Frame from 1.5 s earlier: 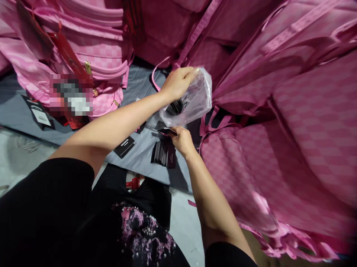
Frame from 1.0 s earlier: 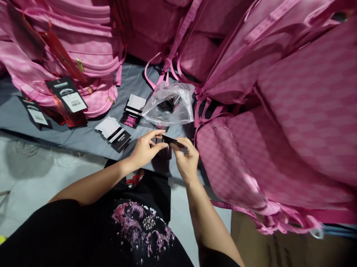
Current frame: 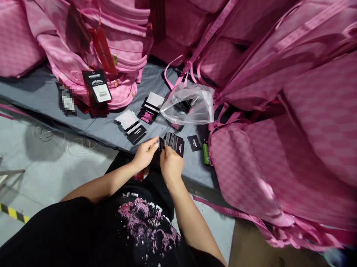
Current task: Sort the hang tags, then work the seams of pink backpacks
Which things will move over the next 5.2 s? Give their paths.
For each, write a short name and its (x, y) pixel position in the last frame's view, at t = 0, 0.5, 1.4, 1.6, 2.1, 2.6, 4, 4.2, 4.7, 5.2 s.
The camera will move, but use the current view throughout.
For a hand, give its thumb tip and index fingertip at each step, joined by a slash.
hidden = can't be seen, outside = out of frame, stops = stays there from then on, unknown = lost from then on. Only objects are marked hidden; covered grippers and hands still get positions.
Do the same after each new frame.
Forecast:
small bunch of black and pink tags: (162, 145) (157, 146) (154, 147) (153, 145) (153, 145) (155, 146) (162, 146) (159, 152) (158, 149) (174, 144)
left hand: (159, 145)/(160, 137) (155, 142)/(158, 138) (155, 142)/(157, 139) (153, 140)/(156, 142) (153, 139)/(153, 142) (155, 141)/(154, 143) (160, 148)/(156, 140) (151, 139)/(152, 146) (154, 139)/(152, 144) (167, 137)/(165, 140)
right hand: (164, 151)/(161, 152) (154, 144)/(152, 147) (153, 146)/(151, 145) (153, 145)/(151, 145) (154, 145)/(152, 142) (153, 147)/(151, 144) (167, 150)/(169, 151) (163, 156)/(166, 160) (167, 156)/(162, 150) (191, 143)/(195, 138)

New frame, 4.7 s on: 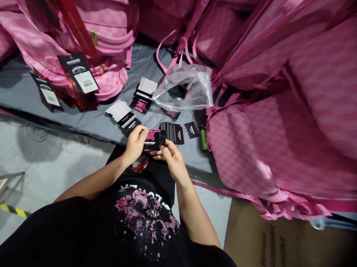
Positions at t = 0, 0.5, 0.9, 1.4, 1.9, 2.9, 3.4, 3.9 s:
small bunch of black and pink tags: (154, 139) (171, 132) (167, 124) hidden hidden hidden hidden hidden
row of black hang tags: (173, 133) (173, 133) (173, 133) (171, 126) (174, 126) (181, 87) hidden hidden
left hand: (149, 129)/(148, 135) (163, 125)/(162, 129) (164, 118)/(164, 121) (185, 151)/(187, 137) (169, 127)/(165, 121) (175, 81)/(182, 83) unknown
right hand: (164, 145)/(159, 140) (189, 129)/(193, 124) (192, 130)/(191, 127) (181, 127)/(189, 123) (178, 133)/(187, 125) (183, 86)/(179, 88) (184, 95)/(179, 97) (181, 100)/(175, 101)

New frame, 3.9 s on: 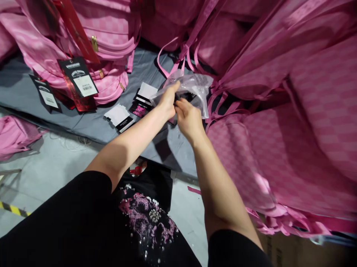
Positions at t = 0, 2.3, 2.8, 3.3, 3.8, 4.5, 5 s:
stack of white and black tags: (119, 118) (119, 118) (119, 118) (119, 120) (119, 119) (124, 116) (158, 137)
few black tags with pink print: (173, 119) (150, 130) (162, 136) (145, 144) (139, 142) hidden hidden
right hand: (180, 108)/(174, 108) (175, 109)/(178, 105) (153, 138)/(161, 132) (141, 143)/(151, 136) (138, 139)/(144, 133) (130, 124)/(139, 115) (169, 141)/(175, 129)

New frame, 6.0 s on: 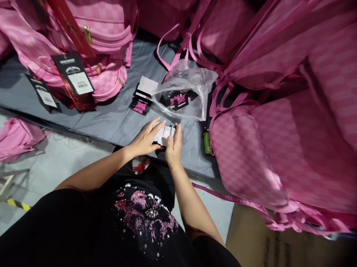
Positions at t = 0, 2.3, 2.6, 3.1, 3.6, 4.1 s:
stack of white and black tags: (165, 136) (157, 132) (156, 132) (149, 133) (156, 130) (157, 133)
left hand: (161, 147)/(165, 121) (139, 129)/(151, 115) (137, 128)/(150, 116) (139, 129)/(149, 115) stops
right hand: (170, 136)/(178, 122) (174, 119)/(170, 88) (158, 124)/(163, 90) (159, 120)/(168, 93) unknown

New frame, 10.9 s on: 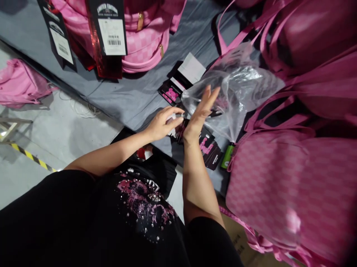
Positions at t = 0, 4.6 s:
clear plastic bag with tags: (233, 90) (222, 93)
stack of white and black tags: (178, 126) (163, 123)
left hand: (184, 119)/(185, 111) (154, 103)/(171, 93)
right hand: (207, 104)/(215, 82) (202, 84)/(199, 79)

